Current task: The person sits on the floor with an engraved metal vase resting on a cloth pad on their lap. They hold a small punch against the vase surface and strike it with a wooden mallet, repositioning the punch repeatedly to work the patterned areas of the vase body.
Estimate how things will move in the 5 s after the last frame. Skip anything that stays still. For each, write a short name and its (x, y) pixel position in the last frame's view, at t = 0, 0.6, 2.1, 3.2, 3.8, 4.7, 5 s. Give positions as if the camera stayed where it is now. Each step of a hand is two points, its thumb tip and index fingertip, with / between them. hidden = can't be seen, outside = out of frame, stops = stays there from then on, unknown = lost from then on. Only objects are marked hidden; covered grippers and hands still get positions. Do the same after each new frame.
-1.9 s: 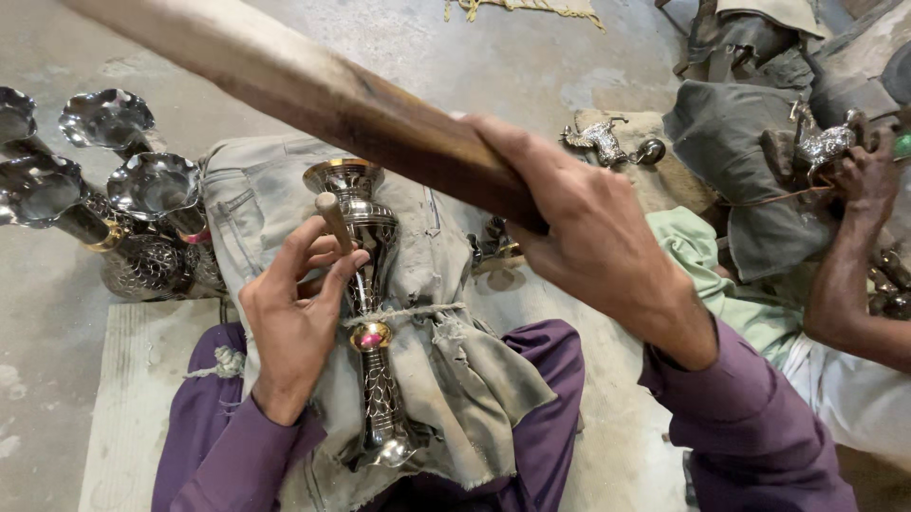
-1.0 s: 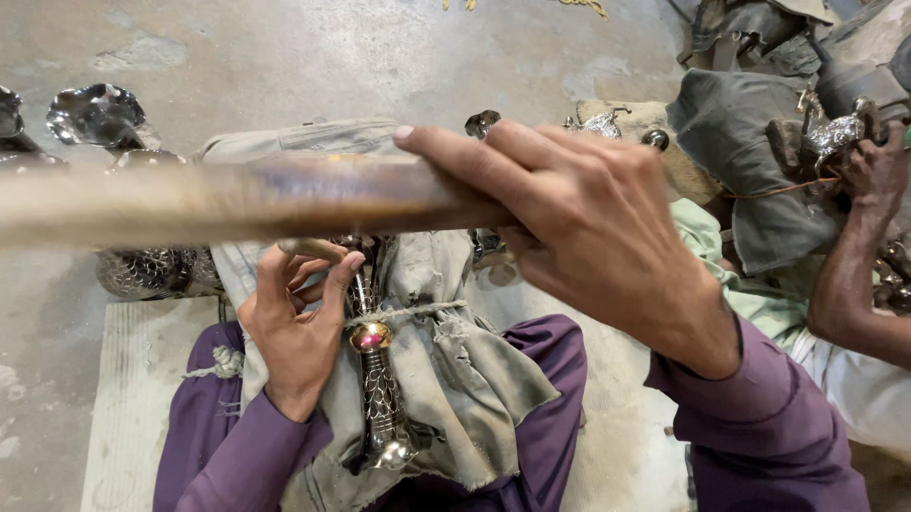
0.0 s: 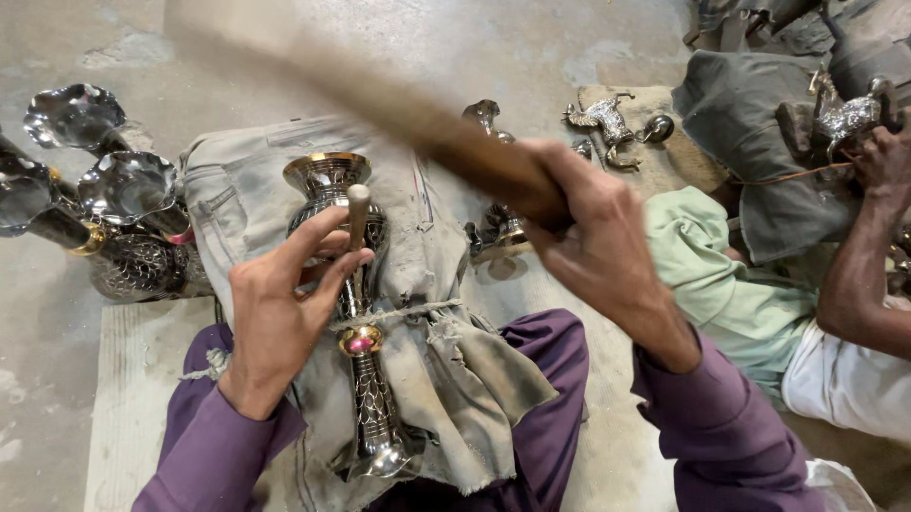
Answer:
long wooden mallet stick: (391, 107) (499, 184) (533, 218) (418, 186) (350, 198) (478, 124) (564, 119)
small metal punch: (357, 220) (395, 234) (415, 235) (332, 239) (342, 242) (387, 227) (386, 226)
left hand: (356, 255)/(346, 205) (381, 263)/(388, 215) (383, 256)/(415, 223) (347, 251)/(318, 212) (351, 249)/(325, 226) (373, 253)/(380, 202) (375, 252)/(378, 201)
right hand: (532, 210)/(523, 158) (530, 259)/(525, 213) (537, 268)/(547, 222) (519, 182)/(475, 147) (505, 183)/(476, 150) (530, 215)/(537, 168) (525, 224)/(531, 182)

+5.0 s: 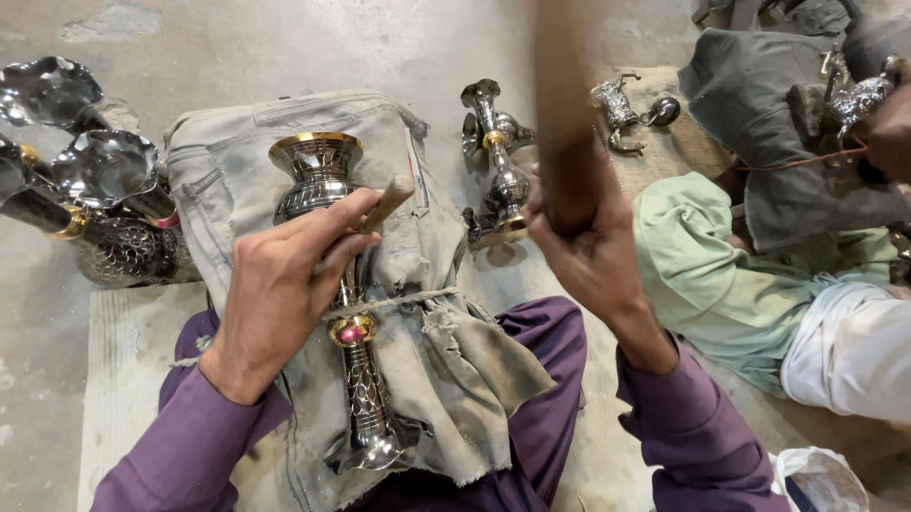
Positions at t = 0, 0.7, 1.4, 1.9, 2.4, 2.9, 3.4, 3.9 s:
long wooden mallet stick: (567, 100) (505, 158) (476, 192) (508, 229) (467, 228) (500, 213) (564, 94) (452, 131)
small metal punch: (380, 210) (397, 212) (407, 215) (415, 231) (419, 219) (419, 218) (404, 203) (370, 188)
left hand: (369, 237)/(372, 185) (385, 243)/(397, 189) (381, 242)/(411, 196) (387, 243)/(424, 215) (393, 237)/(429, 200) (390, 225)/(428, 197) (378, 229)/(404, 179) (364, 217)/(362, 160)
right hand: (524, 210)/(531, 166) (515, 236)/(528, 195) (495, 268)/(509, 236) (520, 266)/(539, 240) (515, 278)/(514, 232) (531, 244)/(547, 218) (561, 214)/(613, 148) (572, 163)/(553, 96)

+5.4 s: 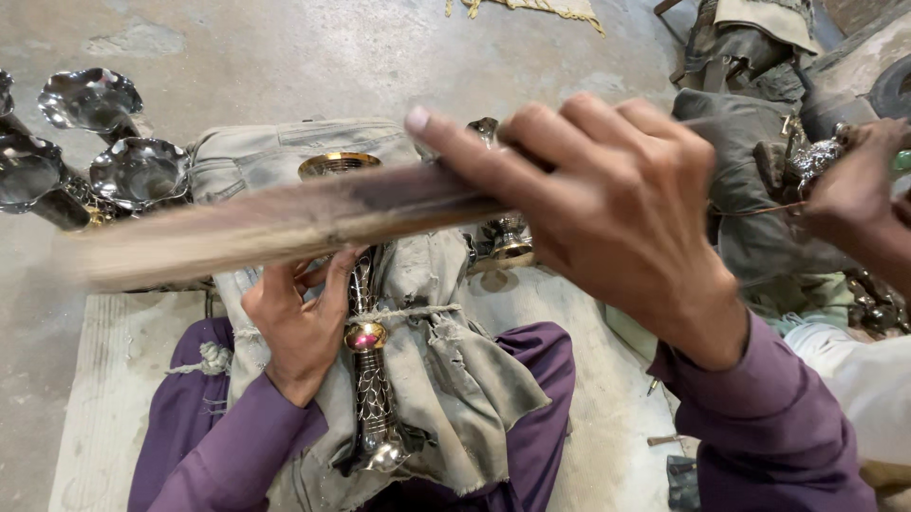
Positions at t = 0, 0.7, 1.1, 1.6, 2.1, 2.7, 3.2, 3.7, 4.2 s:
long wooden mallet stick: (313, 220) (384, 140) (405, 114) (503, 142) (550, 108) (464, 188) (644, 222) (551, 172) (489, 195)
small metal punch: hidden (352, 224) (364, 218) (379, 213) (391, 221) (400, 221) (329, 177) (404, 206) (423, 223)
left hand: (346, 248)/(318, 226) (362, 242)/(336, 206) (363, 241)/(353, 197) (370, 240)/(368, 193) (379, 250)/(389, 201) (383, 249)/(395, 199) (347, 213)/(330, 154) (387, 240)/(421, 188) (396, 243)/(431, 217)
right hand: (485, 167)/(426, 119) (545, 166)/(519, 95) (528, 179)/(503, 142) (535, 200)/(515, 154) (530, 219)/(534, 168) (540, 236)/(536, 186) (519, 313)/(545, 280) (528, 299)/(550, 261) (533, 273)/(562, 245)

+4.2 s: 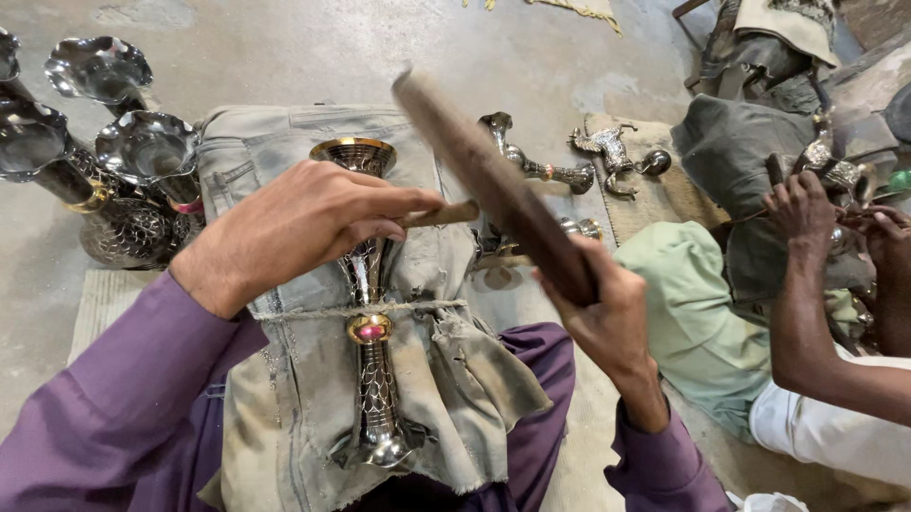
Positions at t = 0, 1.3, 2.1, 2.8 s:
long wooden mallet stick: (498, 192) (386, 70) (257, 179) (283, 132)
small metal punch: (431, 216) (360, 185) (321, 232) (313, 217)
left hand: (403, 236)/(439, 211) (362, 211)/(349, 161) (356, 232)/(312, 218) (356, 219)/(312, 209)
right hand: (539, 273)/(570, 247) (551, 165)/(525, 85) (467, 174)/(415, 126) (508, 132)/(467, 55)

